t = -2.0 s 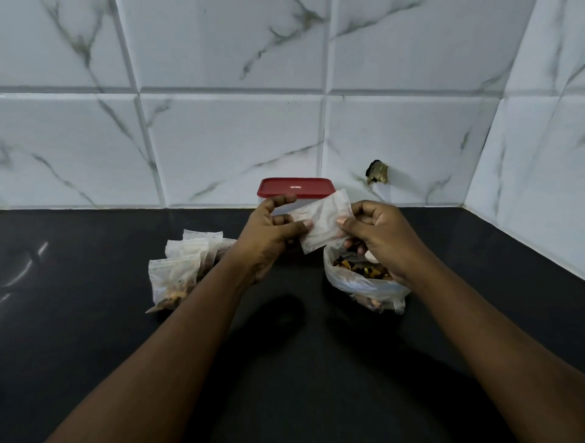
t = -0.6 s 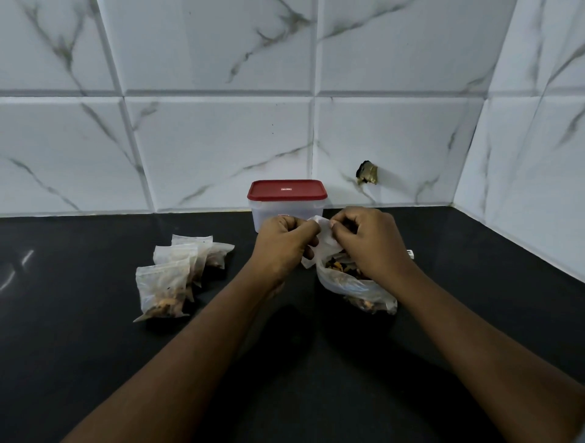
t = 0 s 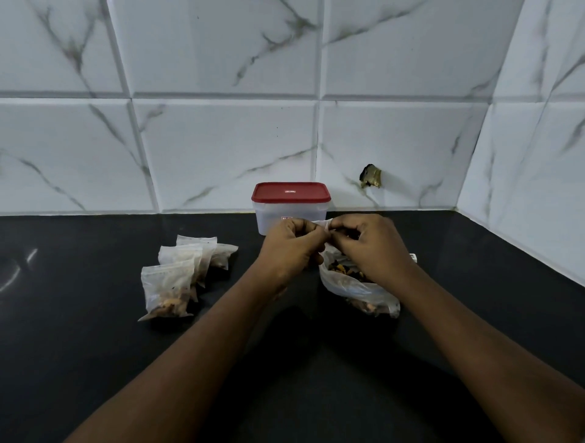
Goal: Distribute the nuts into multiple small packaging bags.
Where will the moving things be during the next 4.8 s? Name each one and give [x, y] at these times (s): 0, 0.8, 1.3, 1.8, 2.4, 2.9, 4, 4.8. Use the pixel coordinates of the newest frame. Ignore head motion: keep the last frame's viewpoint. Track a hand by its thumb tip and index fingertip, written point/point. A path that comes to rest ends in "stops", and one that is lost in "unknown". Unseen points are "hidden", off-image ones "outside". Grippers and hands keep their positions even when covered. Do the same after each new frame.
small translucent zip bag: [324, 232] [313, 234] [311, 230] [314, 233] [312, 232] [312, 245] stops
small white plastic scoop: [368, 261] [368, 261] [368, 261] [368, 261] hidden hidden [347, 260] [354, 257]
left hand: [322, 231]/[322, 244] [293, 238]/[287, 219] [291, 236]/[290, 227] [295, 237]/[294, 225] [303, 231]/[294, 192] [330, 253]/[322, 232] [322, 254]/[312, 243] [324, 254]/[314, 238]
right hand: [329, 234]/[322, 227] [333, 233]/[330, 231] [334, 225]/[332, 226] [331, 230]/[335, 231] [327, 230]/[331, 226] [320, 247]/[310, 241] [350, 252]/[340, 248] [368, 259]/[354, 257]

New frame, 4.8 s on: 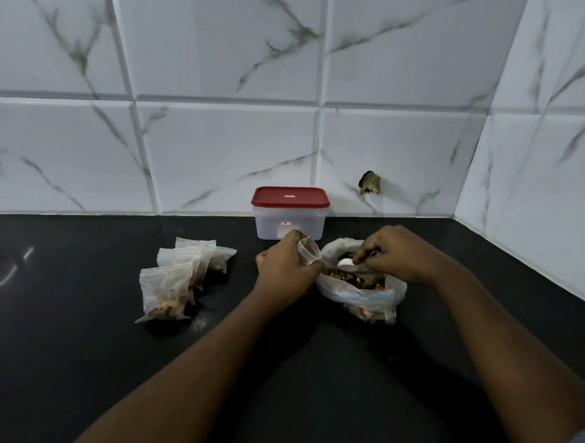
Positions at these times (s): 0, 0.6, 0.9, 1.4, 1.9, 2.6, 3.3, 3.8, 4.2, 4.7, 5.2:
small white plastic scoop: [352, 263] [358, 267] [353, 262] [348, 239] [332, 242] [356, 262] [353, 267] [356, 248] [322, 259] [344, 269] [373, 267]
left hand: [322, 259]/[313, 244] [331, 267]/[321, 249] [333, 269]/[322, 250] [333, 265]/[321, 248] stops
right hand: [365, 265]/[352, 263] [372, 253]/[366, 258] [367, 254]/[362, 256] [367, 238]/[359, 234] [356, 247]/[345, 238] [369, 259]/[358, 261] [362, 253]/[355, 259] [373, 247]/[364, 244] [348, 261]/[333, 255] [356, 266]/[345, 268] [373, 256]/[372, 262]

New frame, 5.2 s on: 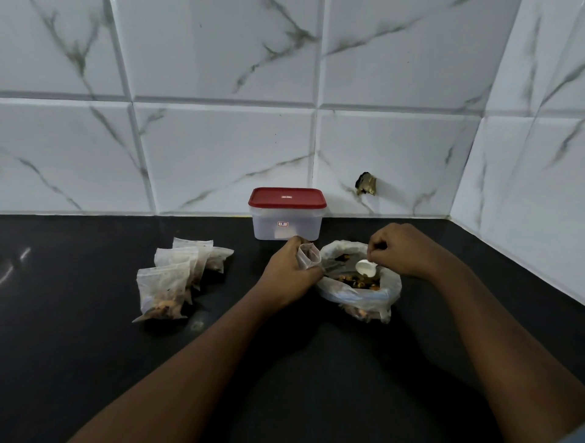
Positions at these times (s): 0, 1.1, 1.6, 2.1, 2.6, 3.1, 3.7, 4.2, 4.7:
small white plastic scoop: [368, 267] [360, 268] [360, 261] [319, 260] [352, 269] [360, 268] [361, 270] [358, 263] [321, 255]
right hand: [369, 256]/[368, 262] [363, 255]/[359, 261] [374, 250]/[367, 255] [343, 261]/[330, 257] [370, 265]/[354, 267] [366, 257]/[359, 262] [367, 256]/[363, 263] [374, 254]/[364, 258] [343, 258]/[332, 251]

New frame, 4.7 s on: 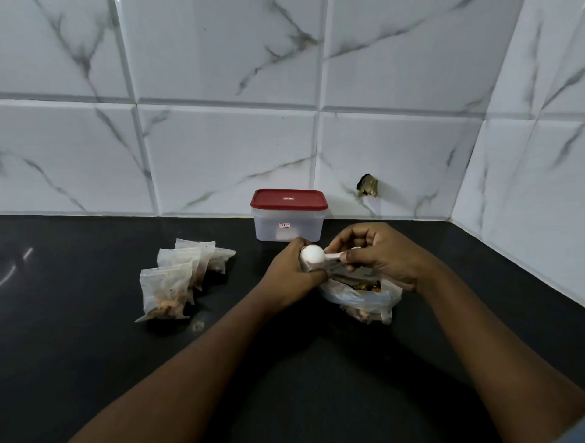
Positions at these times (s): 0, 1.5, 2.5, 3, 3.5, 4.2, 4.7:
small white plastic scoop: [322, 256] [360, 260] [356, 263] [347, 270] [350, 267] [328, 244] [364, 265]
right hand: [344, 259]/[333, 252] [375, 256]/[363, 258] [361, 254]/[357, 258] [352, 258]/[349, 263] [360, 253]/[355, 257] [350, 249]/[341, 246] [365, 252]/[365, 257]

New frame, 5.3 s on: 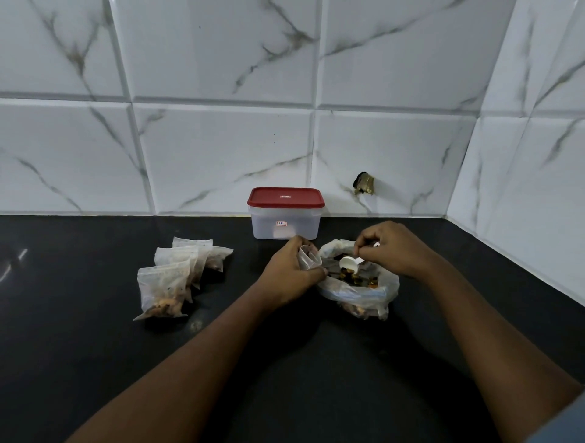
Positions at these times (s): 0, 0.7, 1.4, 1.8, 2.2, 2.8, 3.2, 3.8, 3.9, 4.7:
small white plastic scoop: [353, 263] [343, 267] [320, 254] [352, 271] [340, 273] [356, 258] [351, 258] [350, 260] [349, 260] [357, 252]
right hand: [356, 252]/[353, 254] [354, 256]/[347, 259] [341, 257]/[331, 250] [367, 266]/[354, 268] [354, 268]/[342, 270] [370, 251]/[357, 253] [361, 253]/[351, 257] [358, 252]/[347, 256] [358, 253]/[347, 258] [372, 249]/[363, 248]

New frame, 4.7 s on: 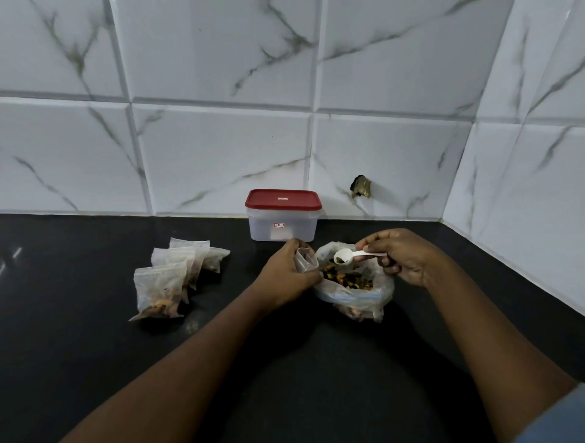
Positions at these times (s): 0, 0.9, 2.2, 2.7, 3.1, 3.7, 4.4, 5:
small white plastic scoop: [353, 255] [338, 262] [334, 270] [335, 238] [334, 244] [344, 266] [337, 266] [314, 260]
right hand: [368, 252]/[359, 251] [349, 259]/[338, 261] [345, 261]/[339, 263] [351, 239]/[343, 235] [349, 241]/[341, 239] [352, 257]/[345, 261] [349, 256]/[344, 257] [332, 263]/[323, 256]

